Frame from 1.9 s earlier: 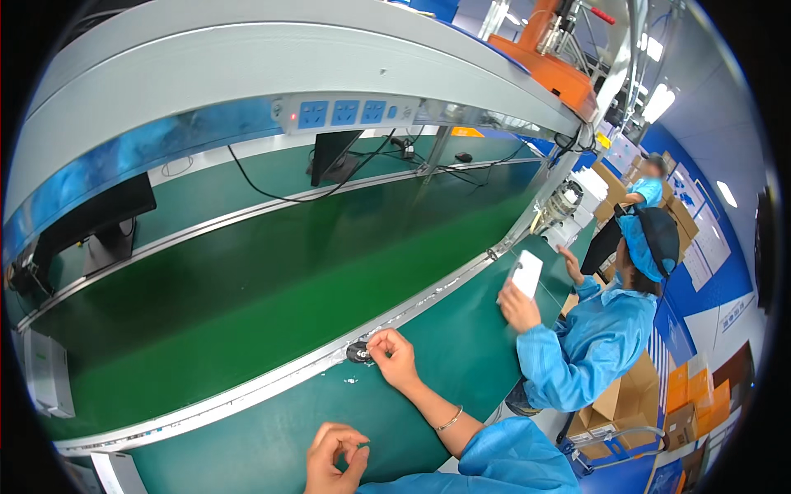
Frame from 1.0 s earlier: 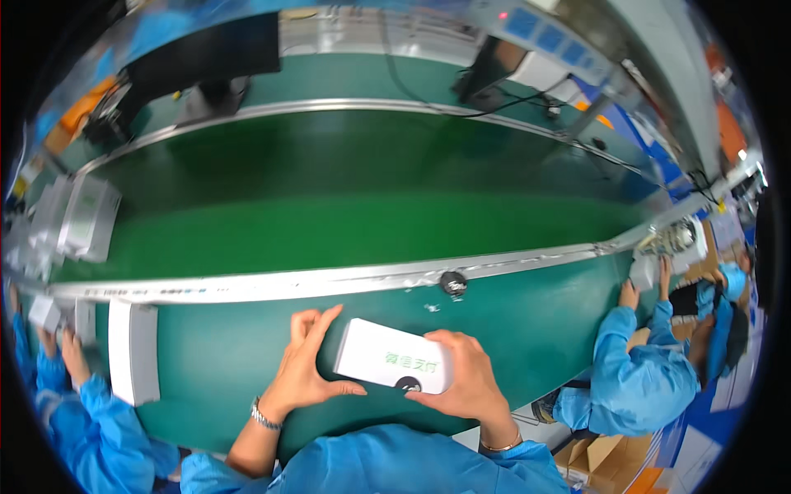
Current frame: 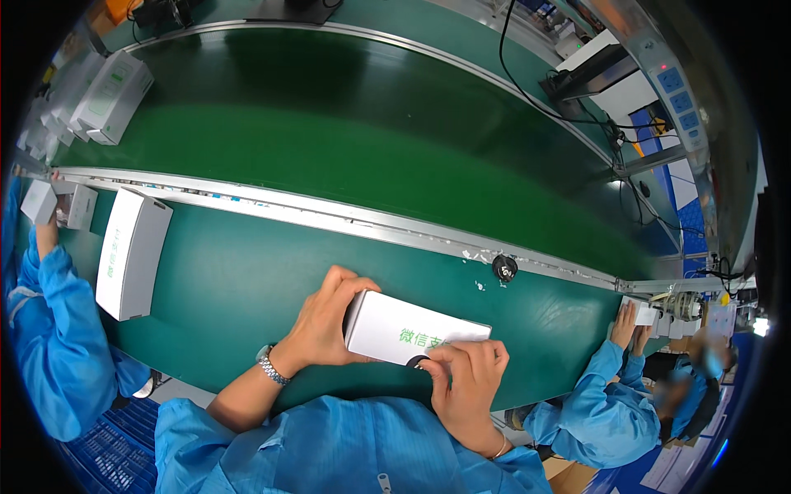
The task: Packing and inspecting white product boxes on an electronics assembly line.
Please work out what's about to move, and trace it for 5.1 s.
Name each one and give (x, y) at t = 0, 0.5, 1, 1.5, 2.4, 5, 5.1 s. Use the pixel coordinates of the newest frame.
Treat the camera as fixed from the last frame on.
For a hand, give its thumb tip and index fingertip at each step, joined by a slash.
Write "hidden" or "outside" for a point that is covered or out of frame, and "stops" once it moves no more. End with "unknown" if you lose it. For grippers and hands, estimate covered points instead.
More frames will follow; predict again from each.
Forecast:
white product box with green lettering: (415, 332) (411, 332) (411, 328) (415, 316) (319, 277) (161, 258) (161, 258)
round black sticker: (419, 362) (418, 364) (422, 360) (445, 343) (518, 277) hidden hidden
left hand: (378, 350)/(377, 287) (378, 350)/(375, 289) (385, 351)/(378, 287) (401, 346)/(376, 274) (305, 320)/(251, 275) (435, 271)/(418, 277) (418, 264)/(408, 265)
right hand: (425, 361)/(436, 356) (426, 359)/(432, 353) (432, 360)/(439, 359) (447, 345)/(455, 355) (520, 278)/(538, 276) (497, 243)/(496, 246) (509, 251)/(507, 255)

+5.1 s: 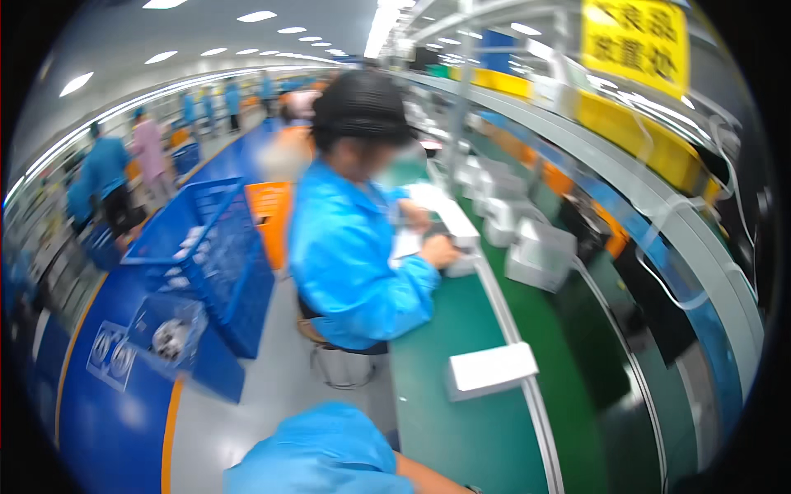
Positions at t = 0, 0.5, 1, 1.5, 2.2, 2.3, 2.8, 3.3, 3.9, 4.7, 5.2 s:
white product box with green lettering: hidden hidden hidden outside outside outside outside (569, 486) (578, 481) (557, 383) (557, 383)
left hand: outside outside outside outside/(514, 484) outside/(516, 485) outside/(516, 485) outside/(515, 486) outside/(520, 480) outside/(506, 464) (419, 381)/(408, 357) outside

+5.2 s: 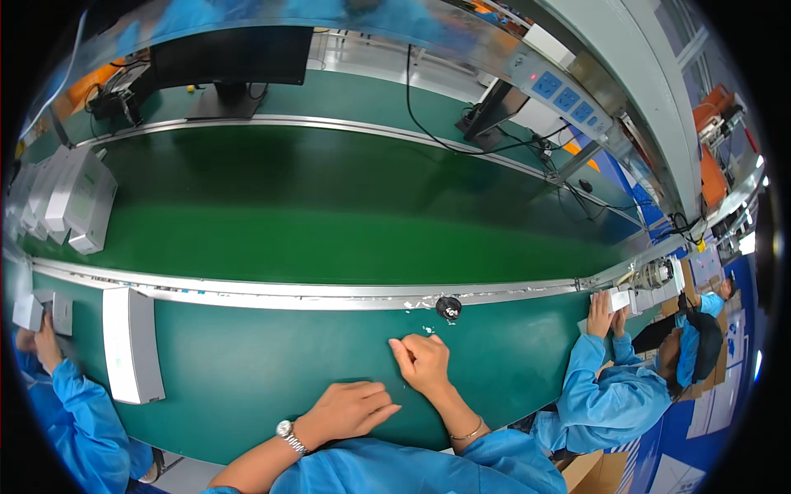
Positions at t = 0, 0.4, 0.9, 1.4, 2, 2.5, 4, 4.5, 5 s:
white product box with green lettering: hidden hidden hidden hidden hidden hidden (524, 317) (338, 379) (338, 374)
round black sticker: hidden hidden hidden hidden hidden hidden (520, 310) (361, 401) (363, 396)
left hand: (396, 410)/(381, 408) (394, 393)/(387, 391) (383, 391)/(382, 386) (375, 381)/(374, 377) (373, 381)/(374, 377) (374, 380)/(376, 376) (370, 383)/(364, 369) (333, 405)/(305, 343) (338, 401)/(307, 345)
right hand: (392, 339)/(408, 356) (396, 335)/(412, 351) (385, 334)/(397, 344) (389, 332)/(400, 345) (389, 331)/(400, 345) (390, 331)/(401, 345) (509, 332)/(550, 301) (377, 420)/(360, 389) (366, 391)/(376, 386)

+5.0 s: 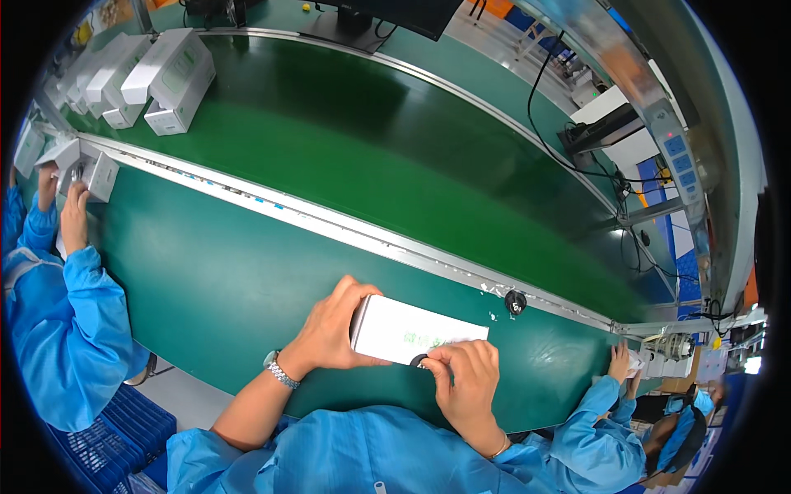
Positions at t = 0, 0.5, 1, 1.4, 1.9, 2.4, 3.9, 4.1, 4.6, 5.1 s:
white product box with green lettering: (418, 333) (417, 332) (416, 328) (418, 324) (422, 324) (242, 267) (160, 249) stops
round black sticker: (420, 362) (422, 364) (423, 362) (438, 357) (491, 330) (523, 311) (512, 304) stops
left hand: (390, 359)/(380, 294) (391, 357)/(382, 296) (393, 358)/(381, 294) (399, 359)/(378, 289) (396, 356)/(379, 289) (239, 311)/(188, 277) (420, 362)/(423, 360) stops
right hand: (425, 358)/(437, 355) (425, 358)/(434, 354) (432, 360)/(437, 359) (442, 358)/(451, 368) (461, 366)/(482, 370) (526, 309)/(540, 310) (509, 310)/(534, 294) stops

